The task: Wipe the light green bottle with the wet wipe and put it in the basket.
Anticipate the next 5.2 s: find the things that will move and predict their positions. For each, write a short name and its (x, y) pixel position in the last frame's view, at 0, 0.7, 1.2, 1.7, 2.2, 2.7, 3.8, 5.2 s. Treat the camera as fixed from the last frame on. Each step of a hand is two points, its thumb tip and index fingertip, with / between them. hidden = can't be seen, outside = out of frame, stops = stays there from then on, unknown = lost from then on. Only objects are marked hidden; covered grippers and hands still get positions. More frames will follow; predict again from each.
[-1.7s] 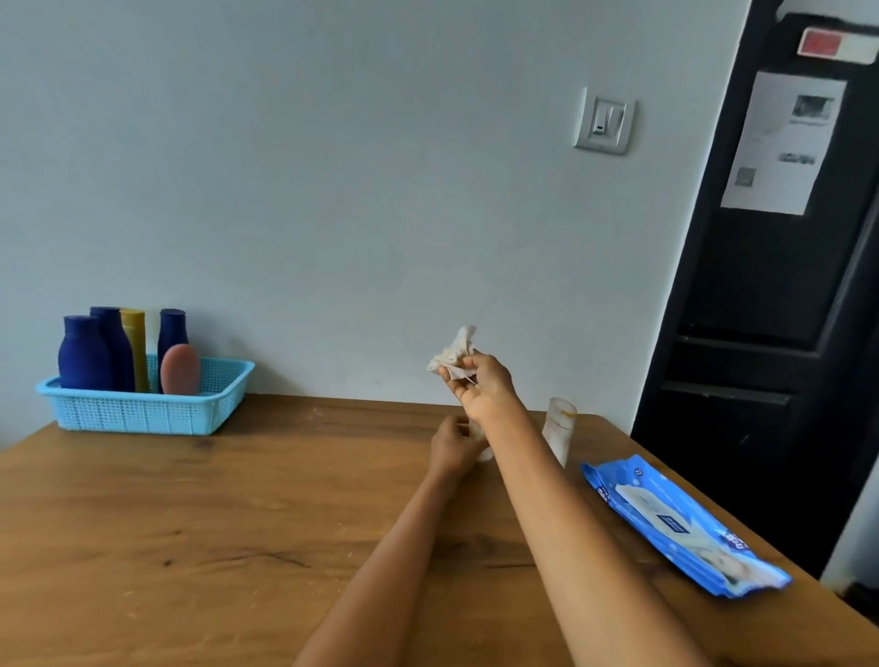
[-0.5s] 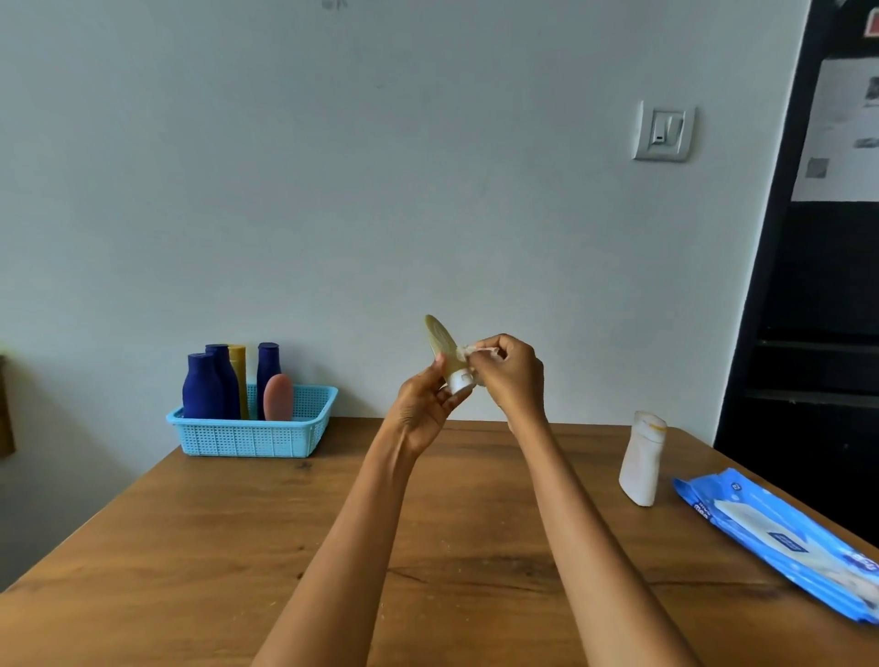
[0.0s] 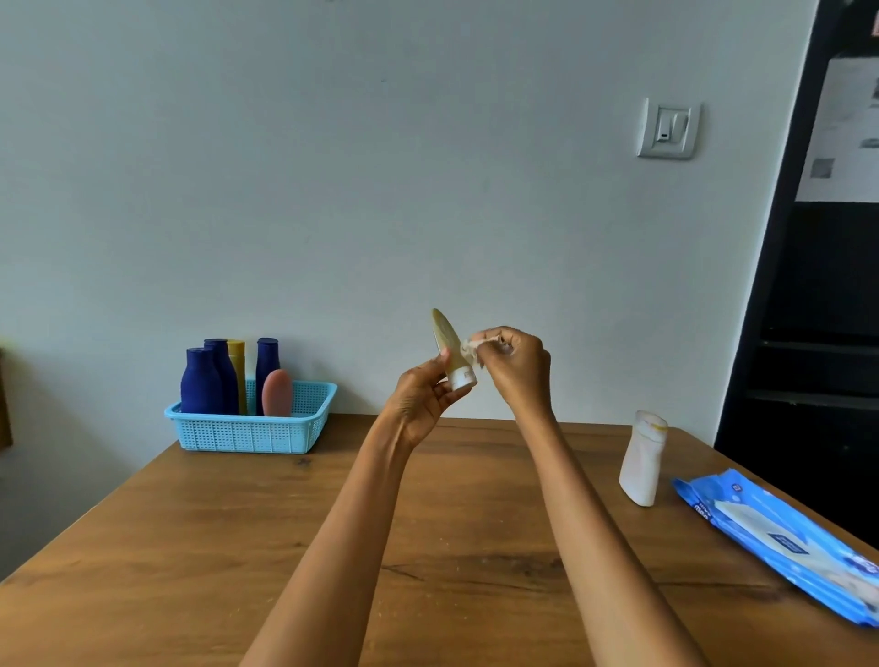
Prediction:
light green bottle: (452, 348) (462, 354) (452, 353) (429, 340) (436, 347) (422, 341) (420, 340) (431, 330)
crumpled white wet wipe: (475, 349) (470, 333) (460, 329) (423, 336) (428, 322) (423, 327) (451, 348) (454, 372)
left hand: (452, 352)/(466, 359) (457, 350)/(476, 359) (446, 349)/(462, 360) (425, 338)/(446, 337) (430, 336)/(448, 345) (418, 332)/(442, 342) (423, 341)/(436, 348) (447, 337)/(428, 325)
right hand: (481, 340)/(473, 340) (476, 340)/(467, 316) (473, 318)/(466, 311) (430, 335)/(416, 325) (438, 312)/(421, 306) (435, 332)/(420, 315) (451, 339)/(438, 333) (451, 361)/(449, 364)

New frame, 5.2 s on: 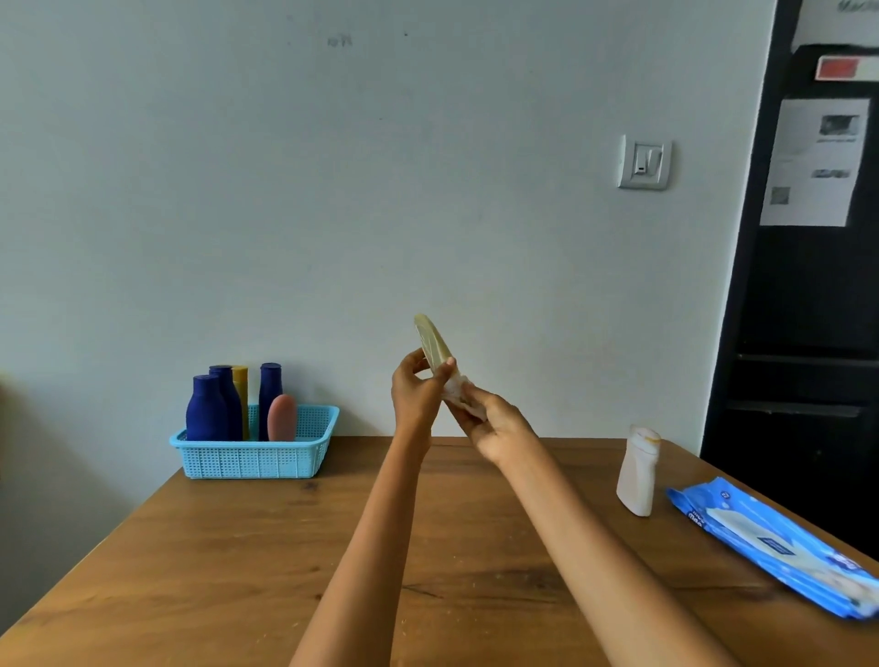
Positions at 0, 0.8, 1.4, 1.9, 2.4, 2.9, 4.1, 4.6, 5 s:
light green bottle: (437, 353) (471, 346) (462, 349) (451, 346) (441, 342) (452, 358) (443, 370) (430, 365) (447, 380)
crumpled white wet wipe: (460, 393) (505, 376) (474, 361) (461, 357) (451, 346) (452, 327) (460, 363) (433, 380) (440, 343)
left hand: (453, 360)/(433, 348) (471, 375)/(469, 358) (476, 382)/(465, 359) (460, 373)/(453, 357) (452, 368)/(454, 352) (457, 377)/(456, 365) (451, 386)/(448, 380) (442, 394)/(433, 379) (447, 400)/(448, 390)
right hand: (457, 383)/(455, 385) (491, 369)/(493, 356) (481, 374)/(472, 356) (470, 364)/(458, 350) (464, 345)/(449, 335) (465, 323)/(449, 318) (475, 349)/(453, 356) (428, 377)/(420, 365) (442, 337)/(438, 337)

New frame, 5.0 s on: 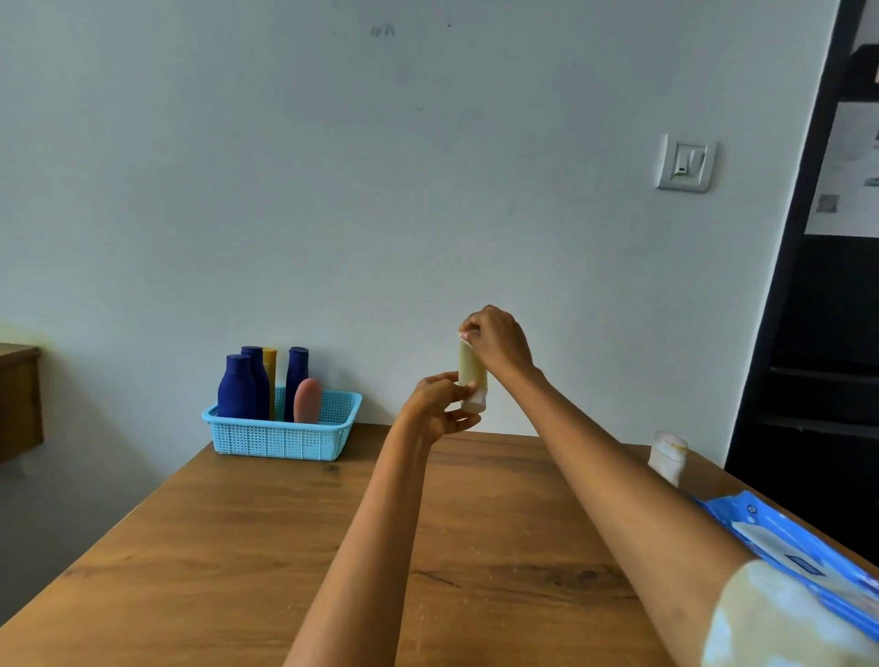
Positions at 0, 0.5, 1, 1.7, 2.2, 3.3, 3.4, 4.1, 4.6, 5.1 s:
light green bottle: (472, 373) (473, 369) (465, 357) (467, 354) (467, 360) (458, 353) (455, 349) (457, 354) (453, 367) (440, 349)
crumpled white wet wipe: (467, 336) (468, 332) (476, 330) (471, 333) (472, 332) (473, 358) (475, 372) (475, 331) (459, 350) (462, 374)
left hand: (472, 392)/(473, 382) (472, 387)/(472, 378) (463, 377)/(467, 369) (465, 375)/(470, 369) (468, 378)/(471, 376) (463, 373)/(464, 365) (461, 373)/(457, 365) (461, 375)/(424, 354) (460, 377)/(432, 367) (450, 363)/(453, 369)
right hand: (469, 329)/(465, 330) (468, 330)/(457, 331) (482, 333)/(480, 319) (482, 333)/(467, 324) (487, 330)/(472, 320) (473, 357)/(462, 345) (473, 358)/(464, 357) (480, 328)/(473, 326) (463, 346)/(448, 344) (469, 365)/(459, 360)

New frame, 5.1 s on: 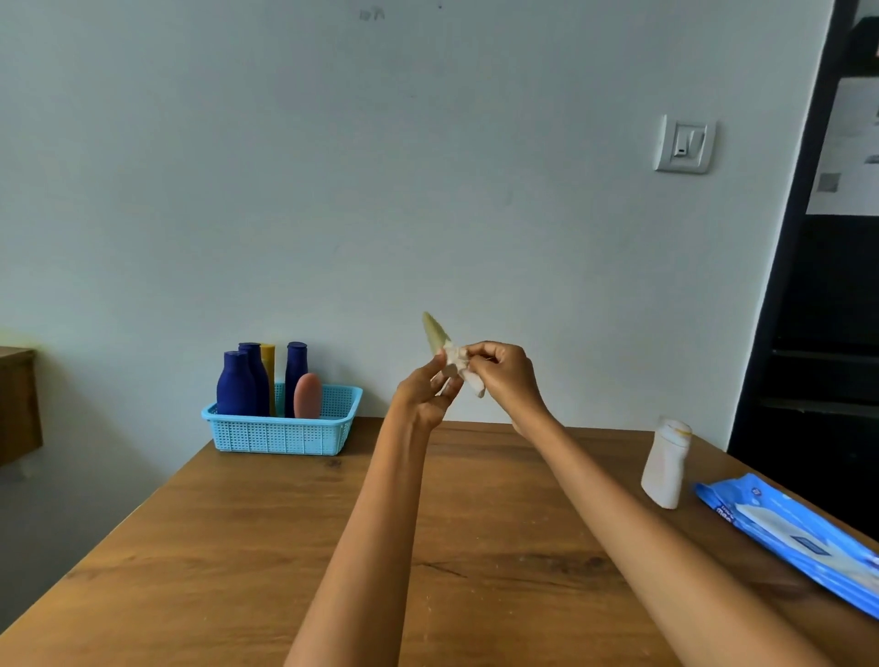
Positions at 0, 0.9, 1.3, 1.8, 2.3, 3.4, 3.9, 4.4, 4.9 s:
light green bottle: (439, 340) (482, 336) (475, 331) (469, 335) (480, 342) (317, 362) (289, 389) (286, 391) (278, 392)
crumpled white wet wipe: (463, 364) (511, 356) (494, 355) (474, 365) (500, 326) (400, 369) (385, 377) (387, 377) (376, 383)
left hand: (450, 354)/(454, 360) (486, 369)/(464, 343) (489, 363)/(481, 349) (462, 355)/(480, 361) (475, 354)/(479, 364) (341, 374)/(336, 378) (294, 399)/(285, 401) (290, 398)/(283, 404) (277, 405)/(272, 404)
right hand: (470, 355)/(460, 351) (516, 362)/(514, 346) (494, 347)/(492, 339) (480, 361)/(474, 348) (509, 327)/(500, 310) (403, 381)/(402, 361) (390, 387)/(388, 369) (393, 387)/(393, 367) (380, 390)/(378, 372)

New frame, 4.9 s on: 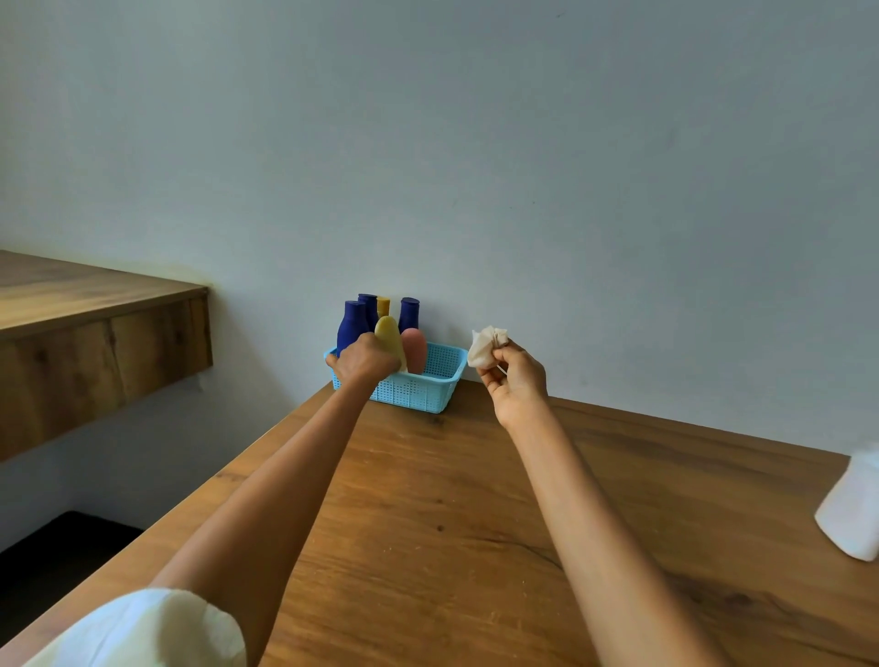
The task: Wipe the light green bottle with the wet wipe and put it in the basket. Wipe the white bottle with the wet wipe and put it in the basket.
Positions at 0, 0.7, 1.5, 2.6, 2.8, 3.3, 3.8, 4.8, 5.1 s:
crumpled white wet wipe: (486, 347) (496, 349) (491, 351) (686, 353) (743, 351) (749, 352) (754, 353) (701, 370) (675, 385)
white bottle: (853, 505) (853, 505) (853, 505) (853, 505) (853, 505) (745, 469) (662, 442) (658, 393) (628, 373)
left hand: (388, 357)/(384, 355) (408, 352)/(390, 359) (384, 347)/(363, 335) (642, 359)/(637, 343) (756, 430)/(751, 419) unknown
right hand: (491, 354)/(490, 335) (501, 359)/(500, 339) (497, 362)/(496, 342) (686, 356)/(682, 344) (739, 358)/(734, 343) unknown

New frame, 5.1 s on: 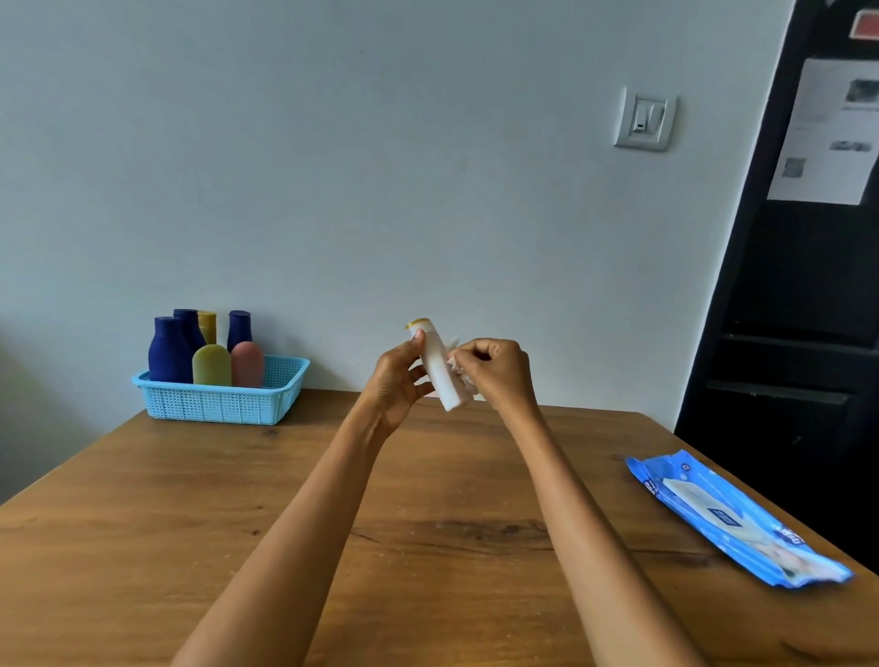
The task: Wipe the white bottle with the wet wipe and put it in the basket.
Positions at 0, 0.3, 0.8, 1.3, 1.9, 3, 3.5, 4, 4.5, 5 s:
crumpled white wet wipe: (460, 369) (445, 347) (434, 352) (449, 340) (456, 351) (469, 348) (423, 369) (445, 363) (465, 358) (449, 371)
white bottle: (438, 364) (434, 363) (428, 361) (442, 366) (431, 365) (442, 378) (420, 367) (444, 372) (436, 375) (430, 365)
left hand: (426, 334)/(445, 344) (424, 328)/(442, 338) (418, 326)/(435, 338) (425, 332)/(442, 341) (415, 333)/(430, 342) (445, 347)/(437, 346) (423, 335)/(418, 351) (438, 343)/(437, 349) (426, 348)/(434, 353) (419, 338)/(421, 341)
right hand: (458, 354)/(449, 358) (441, 349)/(431, 341) (428, 347)/(413, 332) (463, 327)/(460, 311) (467, 339)/(462, 323) (472, 341)/(473, 323) (432, 370)/(421, 368) (448, 350)/(441, 340) (470, 342)/(466, 331) (453, 353)/(434, 357)

